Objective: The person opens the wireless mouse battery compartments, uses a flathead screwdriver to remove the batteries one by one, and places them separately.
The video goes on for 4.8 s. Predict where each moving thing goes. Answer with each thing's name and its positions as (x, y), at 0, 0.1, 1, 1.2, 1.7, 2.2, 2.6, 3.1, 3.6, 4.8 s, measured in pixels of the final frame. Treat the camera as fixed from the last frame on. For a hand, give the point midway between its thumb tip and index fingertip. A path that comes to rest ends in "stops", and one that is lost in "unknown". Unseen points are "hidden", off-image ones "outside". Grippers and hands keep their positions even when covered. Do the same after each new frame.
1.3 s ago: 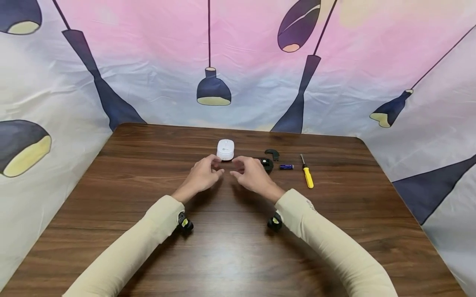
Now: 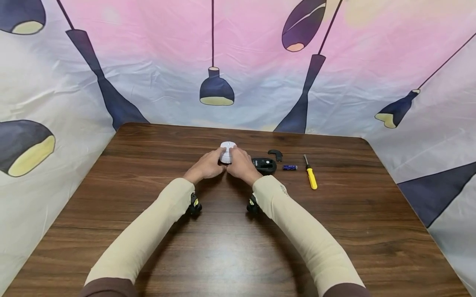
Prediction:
white wireless mouse: (228, 152) (227, 153) (227, 169) (228, 173) (231, 180) (235, 185) (239, 187) (245, 189) (248, 188) (250, 186)
left hand: (219, 156) (220, 157) (218, 176) (219, 179) (223, 188) (227, 192) (231, 194) (237, 193) (241, 192) (243, 173)
right hand: (221, 157) (222, 159) (223, 176) (225, 179) (227, 187) (232, 192) (236, 194) (242, 193) (245, 191) (247, 174)

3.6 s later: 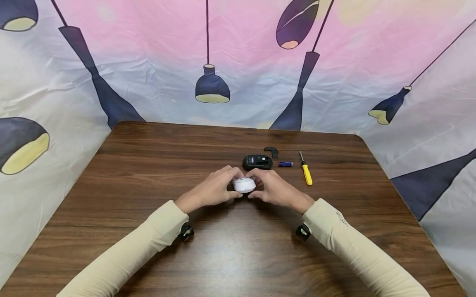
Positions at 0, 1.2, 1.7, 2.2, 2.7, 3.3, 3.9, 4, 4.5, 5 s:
white battery cover: hidden (247, 169) (247, 171) (248, 172) (248, 172) (249, 171) (249, 173) (250, 173) (251, 169) (255, 163)
left hand: (237, 188) (239, 170) (241, 169) (242, 170) (242, 170) (242, 172) (241, 181) stops
right hand: (241, 188) (243, 171) (241, 173) (241, 174) (241, 175) (242, 174) (243, 175) (243, 174) (246, 170) (250, 163)

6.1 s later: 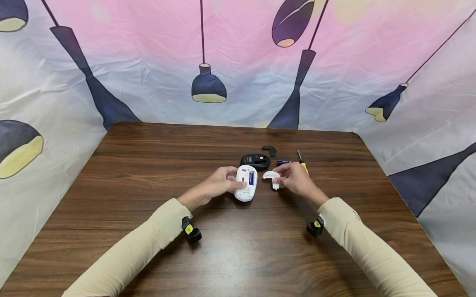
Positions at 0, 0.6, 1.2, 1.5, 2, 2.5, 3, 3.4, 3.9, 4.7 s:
white wireless mouse: (246, 183) (246, 182) (246, 182) (245, 181) (245, 181) (246, 181) (246, 182) (246, 181) (242, 177) (238, 171)
yellow-handled screwdriver: (303, 165) (303, 165) (303, 165) hidden hidden hidden (306, 164) (310, 167) (309, 169) (298, 155)
blue battery: (251, 178) (252, 177) (252, 177) (251, 177) (251, 176) (252, 176) (252, 177) (253, 176) (248, 175) (245, 170)
left hand: (240, 181) (240, 181) (240, 180) (239, 179) (239, 178) (239, 178) (240, 178) (240, 178) (237, 174) (232, 172)
right hand: (267, 177) (269, 175) (270, 175) (277, 163) (281, 161) (285, 162) (296, 164) (302, 167) (306, 174) (302, 163)

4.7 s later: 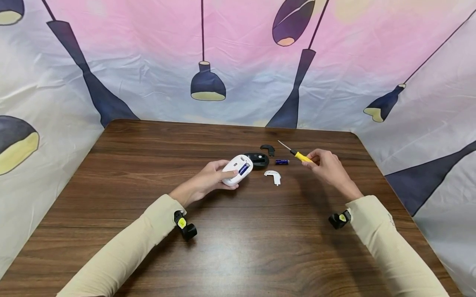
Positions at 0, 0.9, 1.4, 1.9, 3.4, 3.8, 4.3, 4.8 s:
yellow-handled screwdriver: (297, 154) (281, 157) (274, 156) (270, 155) (278, 163) (276, 171) (276, 175) (276, 175)
right hand: (300, 162) (283, 154) (276, 153) (270, 152) (281, 161) (280, 170) (277, 176) (276, 177)

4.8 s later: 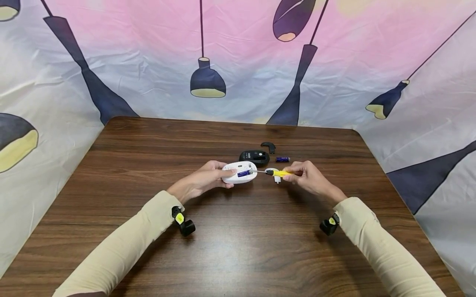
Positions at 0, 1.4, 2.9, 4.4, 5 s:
yellow-handled screwdriver: (276, 173) (309, 157) (303, 151) stops
right hand: (277, 175) (307, 169) (275, 166) (251, 177) (249, 177)

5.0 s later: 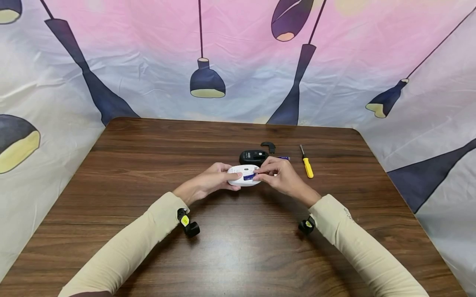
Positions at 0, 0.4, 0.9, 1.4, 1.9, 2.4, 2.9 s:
blue battery: (249, 177) (253, 175) (268, 167) (284, 167) (289, 169) stops
right hand: (249, 177) (253, 174) (268, 166) (284, 166) (289, 169) stops

